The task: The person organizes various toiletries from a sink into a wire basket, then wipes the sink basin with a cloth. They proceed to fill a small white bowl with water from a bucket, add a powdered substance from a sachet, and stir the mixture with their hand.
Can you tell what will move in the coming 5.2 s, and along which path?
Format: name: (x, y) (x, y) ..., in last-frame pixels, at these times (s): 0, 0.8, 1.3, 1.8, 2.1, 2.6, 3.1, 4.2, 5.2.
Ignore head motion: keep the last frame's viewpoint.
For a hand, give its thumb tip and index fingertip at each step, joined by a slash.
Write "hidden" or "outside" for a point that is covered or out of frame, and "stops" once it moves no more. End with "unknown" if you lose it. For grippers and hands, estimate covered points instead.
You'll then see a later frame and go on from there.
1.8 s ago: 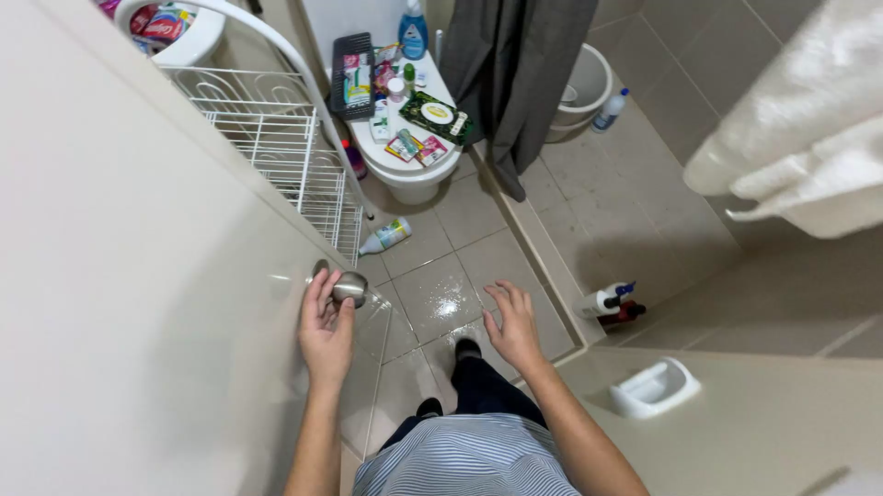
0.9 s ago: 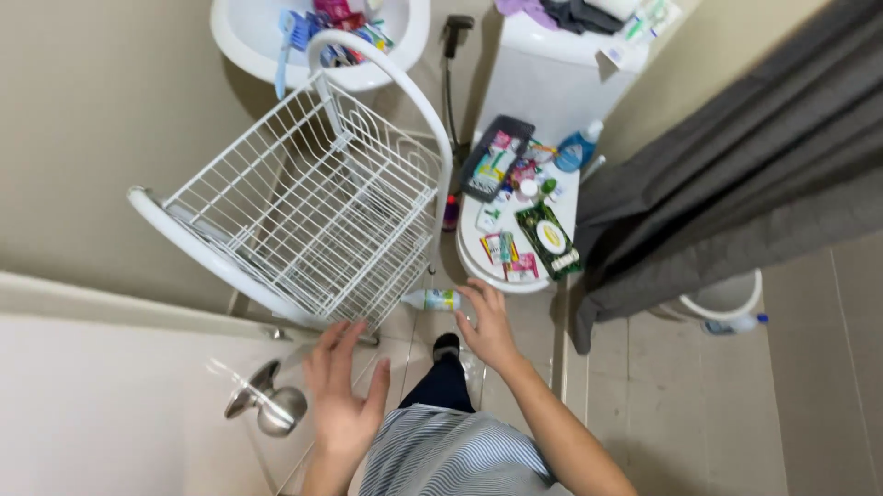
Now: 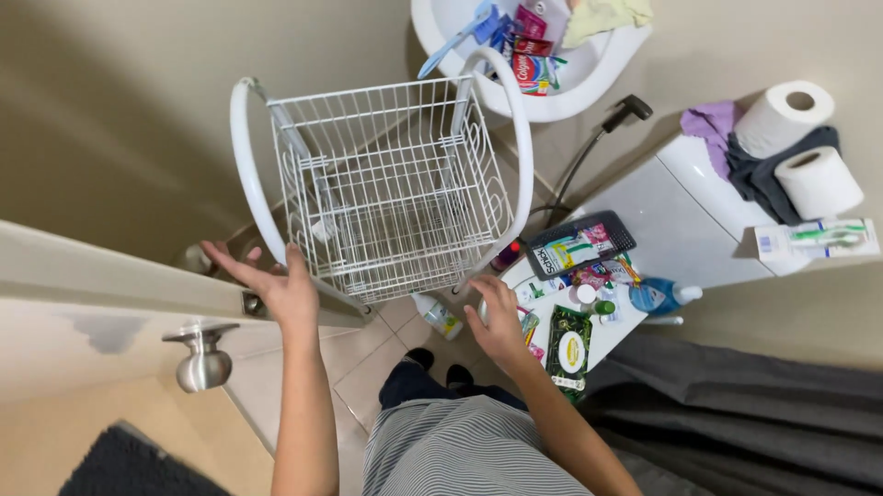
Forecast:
white door with metal knob: (117, 317) (134, 425) stops
white wire rack: (389, 193) (389, 193) (354, 154) (358, 157) (332, 165) (283, 151) (280, 158) (326, 224) (326, 224)
left hand: (293, 250)/(204, 245) (260, 234)/(216, 223) (248, 189)/(255, 196) (237, 184)/(243, 193) (210, 206)/(215, 209) (179, 220)/(187, 224) (187, 222)/(192, 225) (413, 278)/(399, 256) (408, 303)/(404, 292)
right hand: (468, 310)/(472, 282) (471, 182)/(500, 156) (465, 142)/(468, 152) (457, 140)/(458, 151) (431, 124)/(432, 137) (376, 93)/(380, 105) (365, 87)/(372, 102) (498, 269)/(503, 265) (435, 317)/(446, 294)

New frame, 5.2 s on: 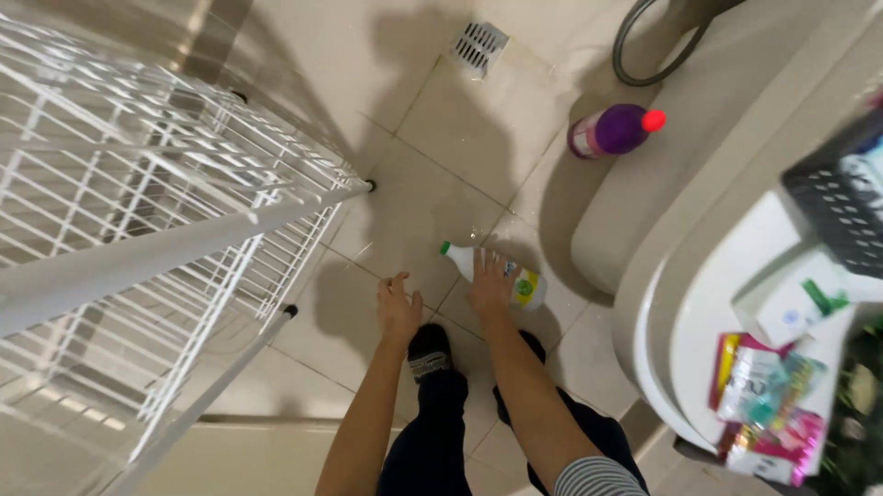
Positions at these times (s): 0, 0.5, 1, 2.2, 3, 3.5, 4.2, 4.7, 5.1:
white bottle with green cap: (497, 274) (498, 247) (515, 183) (518, 125) stops
left hand: (418, 293)/(406, 273) (433, 280)/(423, 261) (422, 279)/(414, 260) (412, 382)/(392, 349) unknown
right hand: (469, 293)/(480, 248) (471, 260)/(489, 211) (502, 196)/(547, 171) (539, 299)/(571, 265) unknown

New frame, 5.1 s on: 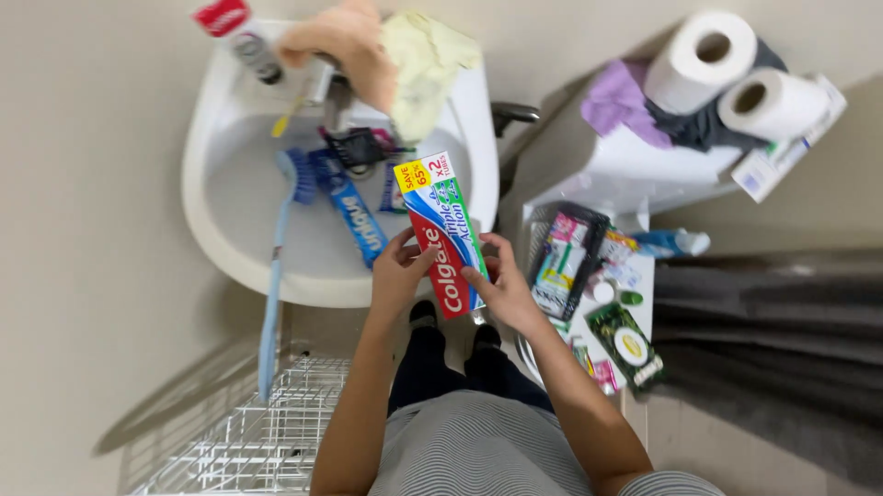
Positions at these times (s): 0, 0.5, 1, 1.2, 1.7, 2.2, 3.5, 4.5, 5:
red Colgate toothpaste box: (441, 234) (557, 283) (573, 251) (573, 246) (580, 272) stops
blue Unique toothpaste box: (352, 211) (352, 211) (352, 211) (352, 211) (352, 211) (353, 230) (362, 230) (366, 245) (433, 293)
bunch of pink, black and green sachets: (366, 149) (366, 149) (366, 149) (366, 149) (366, 149) (364, 162) (333, 161) (374, 182) (527, 254)
left hand: (434, 249)/(419, 228) (558, 294)/(538, 269) (537, 304)/(528, 297) (531, 302)/(525, 295) (503, 267)/(502, 255) (360, 237)/(316, 219) (360, 237)/(336, 217) (363, 256)/(351, 240) (444, 312)/(427, 268)
right hand: (468, 271)/(484, 239) (544, 314)/(596, 273) (557, 275)/(583, 253) (556, 269)/(580, 250) (563, 263)/(583, 248) (380, 192)/(397, 154) (347, 183)/(347, 156) (381, 191)/(376, 167) (530, 268)/(537, 250)

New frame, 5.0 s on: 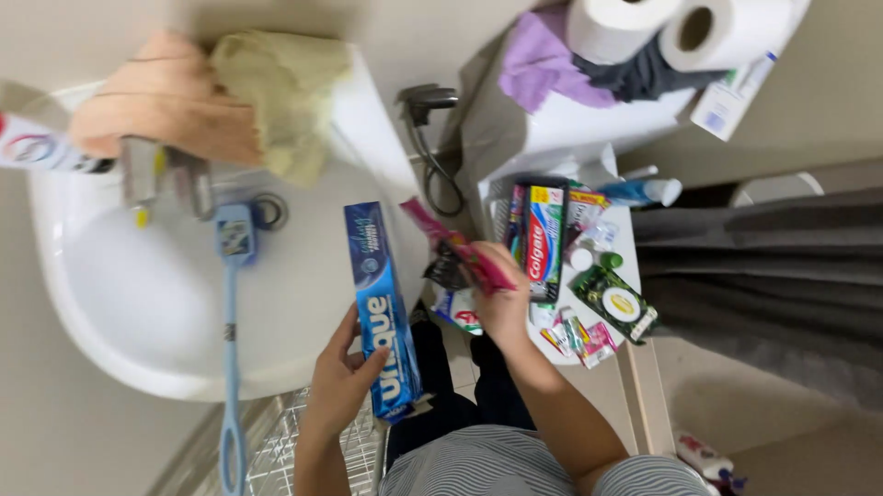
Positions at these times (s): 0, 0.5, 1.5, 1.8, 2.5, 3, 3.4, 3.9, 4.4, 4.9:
blue Unique toothpaste box: (382, 311) (538, 251) (532, 222) (532, 225) (536, 241) stops
bunch of pink, black and green sachets: (458, 258) (587, 241) (600, 204) (601, 203) (603, 221) stops
light blue long-handled scrub brush: (230, 333) (230, 333) (230, 333) (230, 333) (230, 333) (269, 314) (292, 328) (517, 292) (582, 252) (578, 227)
left hand: (382, 348)/(355, 300) (536, 279)/(522, 244) (539, 247)/(515, 224) (541, 250)/(512, 224) (506, 305)/(498, 278) (289, 324)/(262, 306) (296, 345)/(280, 330) (509, 321)/(503, 297) (583, 278)/(569, 256) (566, 293)/(557, 279)
right hand: (464, 274)/(466, 253) (578, 247)/(585, 239) (584, 225)/(603, 207) (581, 241)/(608, 204) (518, 266)/(536, 239) (351, 294)/(341, 273) (355, 312)/(345, 290) (526, 275)/(540, 244) (580, 246)/(573, 228) (566, 248)/(567, 227)

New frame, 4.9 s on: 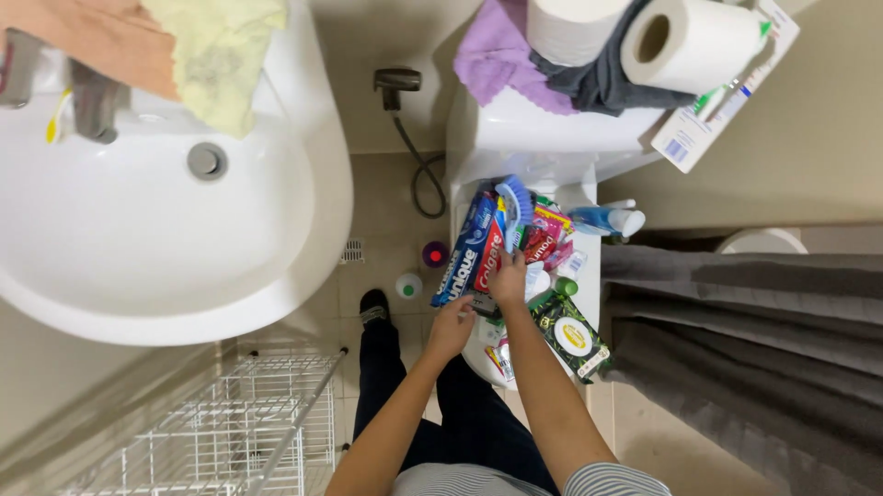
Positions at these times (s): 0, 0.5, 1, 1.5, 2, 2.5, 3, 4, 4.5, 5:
light blue long-handled scrub brush: (510, 248) (519, 267) stops
small yellow toothbrush: (59, 114) (59, 114) (59, 114) outside (135, 255) (327, 310) (559, 352) (568, 322) (565, 304) (569, 296)
red and white Colgate toothpaste tube: outside outside outside outside outside outside (463, 337) (536, 312) (547, 312) (558, 313)
left hand: (473, 313)/(471, 296) (295, 274)/(300, 259) (138, 131)/(97, 105) (52, 238)/(59, 233) (54, 121)/outside outside (451, 327)/(447, 316) (535, 323)/(529, 324) (556, 328)/(542, 317) (557, 334)/(547, 321)
right hand: (494, 266)/(500, 246) (419, 256)/(422, 237) (190, 216)/(176, 205) (80, 228)/(23, 193) (202, 262)/(197, 257) (346, 319)/(350, 304) (537, 364)/(553, 359) (563, 330)/(568, 321) (564, 330)/(567, 312) (565, 334)/(570, 314)

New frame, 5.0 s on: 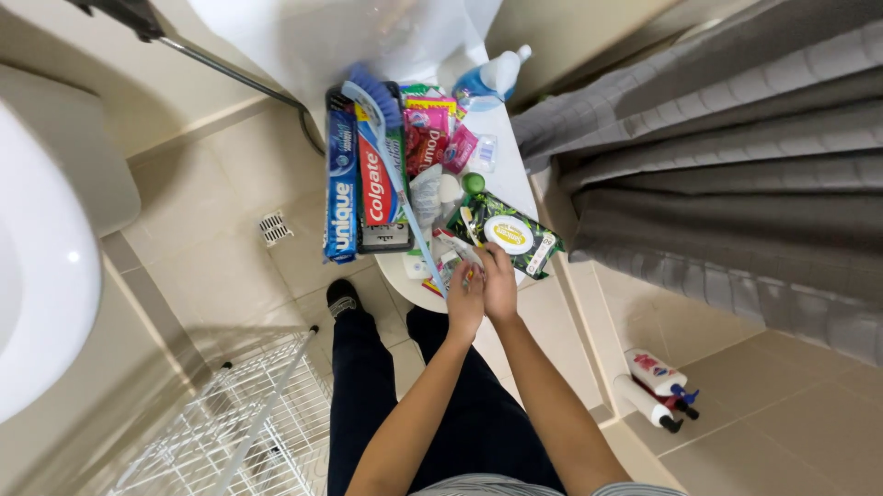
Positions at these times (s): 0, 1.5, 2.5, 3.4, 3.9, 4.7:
red and white Colgate toothpaste tube: (459, 251) hidden hidden (429, 319) stops
left hand: (477, 273)/(467, 261) outside outside outside outside outside
right hand: (479, 271)/(476, 247) outside outside outside outside (238, 9)/outside

